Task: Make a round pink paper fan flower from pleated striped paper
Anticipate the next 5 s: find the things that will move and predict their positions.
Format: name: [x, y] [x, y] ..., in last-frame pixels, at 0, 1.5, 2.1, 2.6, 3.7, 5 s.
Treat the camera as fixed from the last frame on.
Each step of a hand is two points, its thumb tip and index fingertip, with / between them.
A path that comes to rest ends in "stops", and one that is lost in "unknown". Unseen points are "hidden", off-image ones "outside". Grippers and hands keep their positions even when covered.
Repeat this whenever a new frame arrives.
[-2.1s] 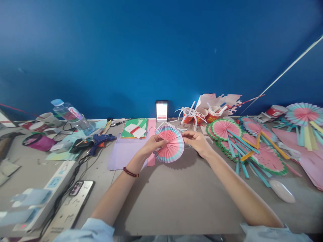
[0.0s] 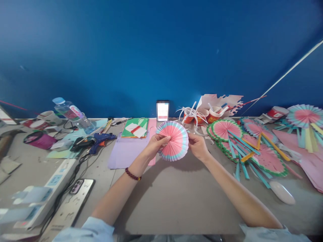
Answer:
left hand: [171, 137]/[167, 143] [176, 140]/[173, 141] [176, 138]/[174, 143] [177, 141]/[175, 143] [176, 141]/[174, 142] [174, 139]/[172, 140]

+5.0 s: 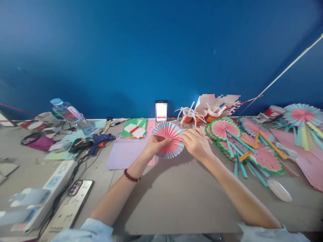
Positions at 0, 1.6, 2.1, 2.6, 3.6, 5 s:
left hand: [173, 139]/[170, 140] [171, 138]/[167, 137] [171, 139]/[170, 138] [173, 140]/[172, 139] [168, 140]/[170, 145] [170, 143]/[170, 148]
right hand: [181, 137]/[180, 139] [186, 135]/[185, 133] [182, 138]/[180, 138] [181, 137]/[181, 139] [182, 138]/[180, 137] [185, 138]/[182, 139]

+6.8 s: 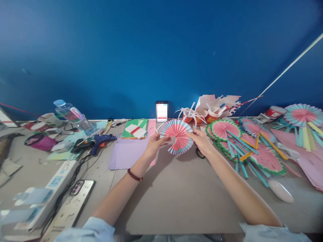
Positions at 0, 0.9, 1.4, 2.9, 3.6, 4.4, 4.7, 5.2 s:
pink and blue pleated paper fan: [178, 136] [177, 139] [177, 141] [177, 135] [179, 134] stops
left hand: [169, 136]/[168, 136] [170, 140]/[171, 140] [170, 140]/[171, 141] [170, 142]/[172, 141] [163, 133]/[163, 131] [171, 143]/[174, 138] [173, 143]/[174, 138] [167, 139]/[170, 138]

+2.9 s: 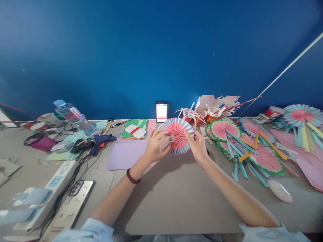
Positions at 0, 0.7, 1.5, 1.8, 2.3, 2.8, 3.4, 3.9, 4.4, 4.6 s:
pink and blue pleated paper fan: [177, 135] [179, 134] [182, 131] [183, 131] [180, 132] [179, 134] [179, 136] [177, 143] [177, 165] [176, 165]
left hand: [170, 142]/[171, 142] [163, 133]/[163, 131] [171, 143]/[174, 138] [173, 144]/[174, 138] [167, 139]/[170, 139] [163, 139]/[168, 136] [163, 137]/[165, 138] [164, 142]/[165, 144] [165, 164]/[165, 166] [164, 164]/[165, 166]

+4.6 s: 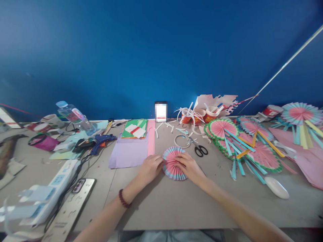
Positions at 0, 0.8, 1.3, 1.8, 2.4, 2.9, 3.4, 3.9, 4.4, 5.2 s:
left hand: [163, 162]/[164, 164] [162, 161]/[163, 163] [162, 161]/[163, 163] [162, 161]/[164, 162] [172, 160]/[172, 163] [172, 159]/[172, 162] [172, 159]/[171, 162] [166, 160]/[167, 161] [165, 161]/[164, 163] [149, 147]/[151, 144]

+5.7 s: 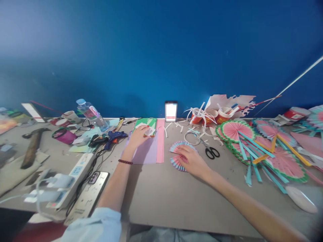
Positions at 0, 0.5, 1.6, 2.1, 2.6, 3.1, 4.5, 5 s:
left hand: [149, 135]/[150, 130] [148, 133]/[151, 131] [148, 132]/[150, 130] [148, 132]/[149, 130] [148, 133]/[149, 132] [147, 133]/[149, 130] [147, 134]/[148, 135] [146, 136]/[146, 137]
right hand: [177, 157]/[174, 153] [160, 137]/[157, 136] [152, 132]/[151, 131] [149, 133]/[150, 129] [151, 133]/[150, 133] [150, 138]/[151, 133] [152, 135]/[151, 135] unknown

